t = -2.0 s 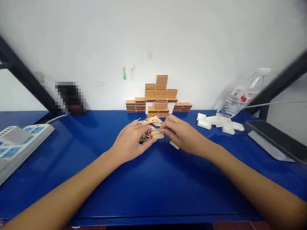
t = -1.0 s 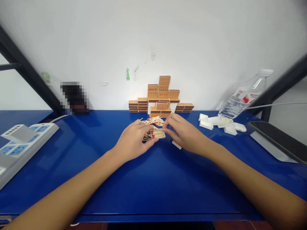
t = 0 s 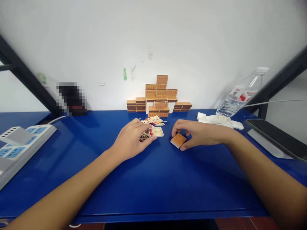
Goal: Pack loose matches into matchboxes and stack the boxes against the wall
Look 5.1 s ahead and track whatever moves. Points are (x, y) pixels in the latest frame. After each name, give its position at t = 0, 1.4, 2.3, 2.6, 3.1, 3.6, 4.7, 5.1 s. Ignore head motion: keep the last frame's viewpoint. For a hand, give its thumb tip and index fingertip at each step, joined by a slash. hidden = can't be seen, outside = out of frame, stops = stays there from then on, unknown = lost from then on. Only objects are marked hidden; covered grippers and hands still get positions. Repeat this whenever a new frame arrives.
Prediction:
white matchbox tray: (156, 132) (156, 131) (149, 123) (145, 118) (146, 120) (149, 124) (158, 133) (149, 123)
orange matchbox sleeve: (178, 141) (169, 130) (175, 131) hidden hidden hidden hidden hidden
left hand: (155, 136)/(153, 128) (155, 136)/(154, 127) (149, 129)/(146, 121) (145, 123)/(143, 118) (147, 125)/(144, 120) (148, 128)/(145, 122) (157, 138)/(155, 130) (149, 126)/(146, 122)
right hand: (181, 148)/(174, 138) (164, 136)/(159, 126) (170, 135)/(169, 130) (156, 134)/(159, 131) (161, 131)/(164, 134) (167, 130)/(168, 135) (162, 128)/(161, 131) (163, 132)/(166, 134)

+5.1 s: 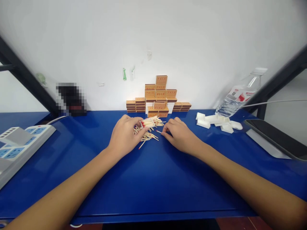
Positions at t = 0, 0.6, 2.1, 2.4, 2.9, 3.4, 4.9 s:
white matchbox tray: (148, 124) (155, 130) (154, 130) (155, 130) (154, 127) (153, 127) hidden
orange matchbox sleeve: hidden hidden (176, 130) (169, 129) (168, 127) (167, 126) (155, 130)
left hand: (148, 127)/(145, 122) (155, 137)/(151, 129) (154, 134)/(152, 131) (154, 136)/(153, 129) (151, 132)/(151, 123) (149, 127)/(150, 121) (161, 140)/(155, 124)
right hand: (162, 133)/(165, 135) (159, 132)/(160, 135) (176, 137)/(174, 130) (167, 137)/(166, 127) (167, 134)/(163, 122) (166, 132)/(160, 123) (157, 135)/(153, 113)

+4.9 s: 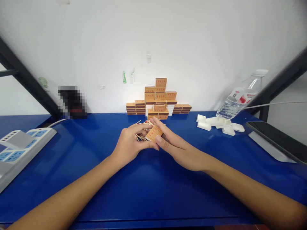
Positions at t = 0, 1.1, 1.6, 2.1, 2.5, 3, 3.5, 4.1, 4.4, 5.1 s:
orange matchbox sleeve: (154, 134) (131, 102) stops
white matchbox tray: (204, 127) (204, 127) (201, 127) (182, 141) (157, 159) (152, 157) (152, 154) (156, 152) (157, 149) (156, 144)
small bunch of red-tipped matches: hidden hidden hidden hidden hidden hidden (161, 135) (160, 136) (161, 137) (158, 143)
left hand: (161, 144)/(155, 128) (128, 104)/(126, 103) (144, 129)/(145, 127) (147, 133)/(148, 133) (160, 167)/(155, 148) (154, 164)/(151, 157) (148, 160)/(145, 152) (153, 160)/(148, 152) (154, 155)/(149, 149) (154, 150)/(148, 145)
right hand: (156, 139)/(152, 116) (169, 119)/(166, 118) (199, 127)/(203, 126) unknown

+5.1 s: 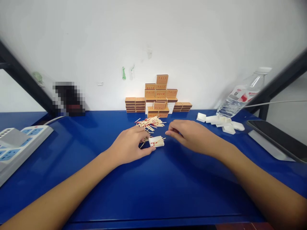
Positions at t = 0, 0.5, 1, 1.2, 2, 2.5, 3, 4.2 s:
white matchbox tray: (156, 142) (156, 142) (156, 143) (156, 143) (152, 128) (155, 132) (163, 151) (158, 142)
left hand: (154, 148)/(148, 143) (155, 148)/(149, 142) (155, 149)/(148, 144) (154, 148)/(149, 143) (152, 136)/(149, 128) (153, 139)/(150, 129) (160, 157)/(157, 148) (156, 147)/(152, 141)
right hand: (167, 131)/(171, 135) (162, 140)/(168, 142) (163, 142)/(166, 145) (162, 148)/(163, 148) (160, 135)/(156, 136) (159, 126)/(160, 126) (162, 127)/(162, 123) (160, 138)/(162, 140)

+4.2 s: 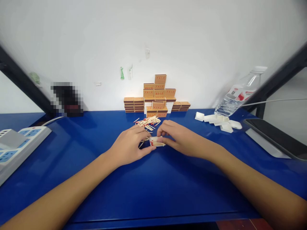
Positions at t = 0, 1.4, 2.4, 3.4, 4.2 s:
right hand: (159, 137)/(161, 139) (159, 143)/(159, 146) (167, 129)/(168, 133) (160, 138)/(160, 141) (160, 139)/(158, 142)

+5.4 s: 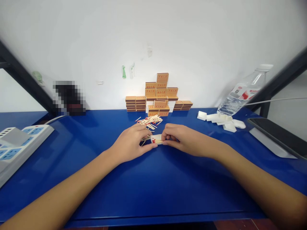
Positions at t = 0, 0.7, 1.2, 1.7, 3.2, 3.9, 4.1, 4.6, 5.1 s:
white matchbox tray: (157, 140) (160, 140) (159, 140) (142, 117) (156, 136) (157, 139) (154, 132) (149, 126) (150, 129)
left hand: (156, 145)/(152, 138) (158, 146)/(154, 140) (157, 145)/(153, 138) (141, 122)/(136, 118) (155, 141)/(149, 136) (156, 143)/(152, 138) (152, 136)/(147, 132) (148, 131)/(144, 126) (149, 134)/(144, 129)
right hand: (164, 140)/(165, 144) (170, 130)/(171, 131) (162, 132)/(164, 135) (151, 126)/(156, 127) (158, 132)/(159, 135) (159, 134)/(159, 137) (161, 127)/(162, 130) (161, 130)/(161, 130) (164, 125)/(165, 129)

